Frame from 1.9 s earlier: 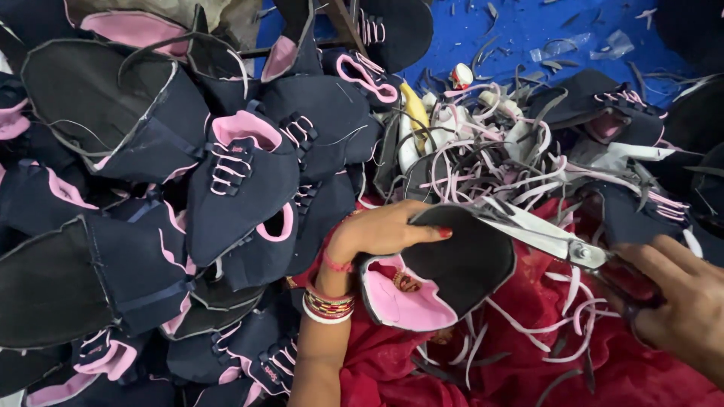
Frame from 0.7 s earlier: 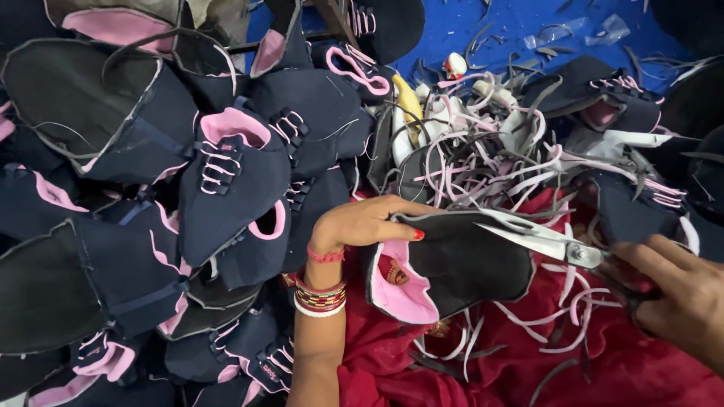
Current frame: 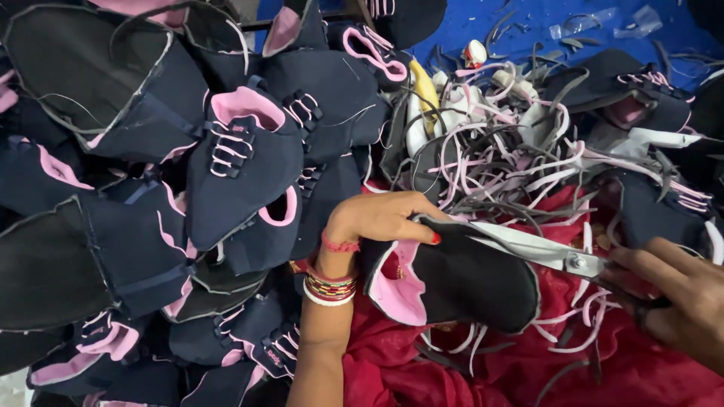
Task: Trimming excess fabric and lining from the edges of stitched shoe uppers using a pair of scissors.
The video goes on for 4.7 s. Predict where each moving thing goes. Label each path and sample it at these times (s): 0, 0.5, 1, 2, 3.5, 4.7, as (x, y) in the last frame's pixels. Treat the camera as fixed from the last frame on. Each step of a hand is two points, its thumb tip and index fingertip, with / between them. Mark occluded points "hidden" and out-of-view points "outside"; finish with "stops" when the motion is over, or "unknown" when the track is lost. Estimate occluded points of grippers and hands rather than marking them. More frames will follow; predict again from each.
metal scissors: (571, 261) (555, 259) (552, 254) outside outside (566, 152)
navy shoe upper with pink lining: (452, 277) (460, 288) (463, 283) outside stops
navy shoe upper with pink lining: hidden hidden hidden hidden (565, 141) (501, 232)
left hand: (431, 241)/(446, 224) (445, 256)/(453, 239) (432, 255)/(443, 226) (217, 85)/(223, 64) (461, 114)/(467, 116) (486, 161)/(507, 128)
right hand: (632, 295)/(618, 255) (636, 300)/(600, 249) (603, 287)/(584, 243) outside (643, 161)/(717, 156) (508, 209)/(533, 168)

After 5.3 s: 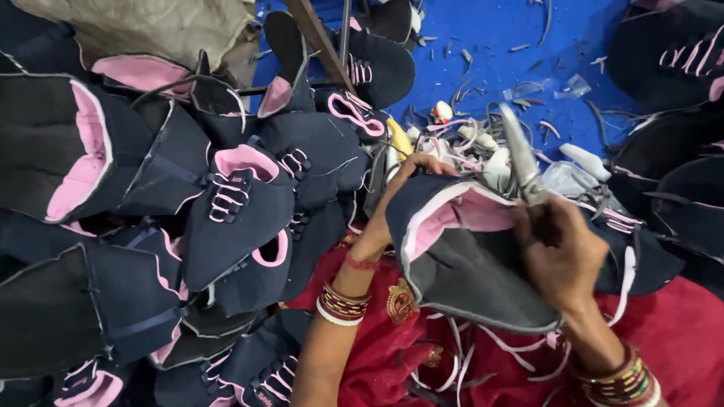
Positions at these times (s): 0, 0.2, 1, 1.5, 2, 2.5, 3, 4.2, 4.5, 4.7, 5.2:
metal scissors: (532, 187) (646, 153) (577, 182) (505, 200) (513, 211) (497, 214) (499, 216) (499, 217) (501, 216) (499, 219) (474, 234)
navy shoe upper with pink lining: (469, 249) (443, 238) (468, 261) (471, 281) (419, 240) (442, 264) (432, 256) (426, 237) (449, 260) (431, 247) (412, 272)
left hand: (433, 185)/(438, 170) (397, 161)/(406, 153) (422, 194)/(435, 181) (457, 236)/(479, 212) (398, 179)/(401, 161) (398, 190)/(418, 174) (409, 185)/(412, 175) (393, 192)/(400, 169) (422, 231)/(435, 181) (400, 224)/(431, 177) (397, 217)/(400, 184)
right hand: (523, 213)/(546, 198) (614, 198)/(635, 184) (521, 229)/(542, 194) (510, 231)/(519, 205) (508, 237)/(530, 206) (511, 233)/(522, 206) (503, 238)/(519, 215) (517, 247)/(518, 217) (513, 237)/(523, 210) (518, 236)/(519, 217) (475, 259)/(495, 227)

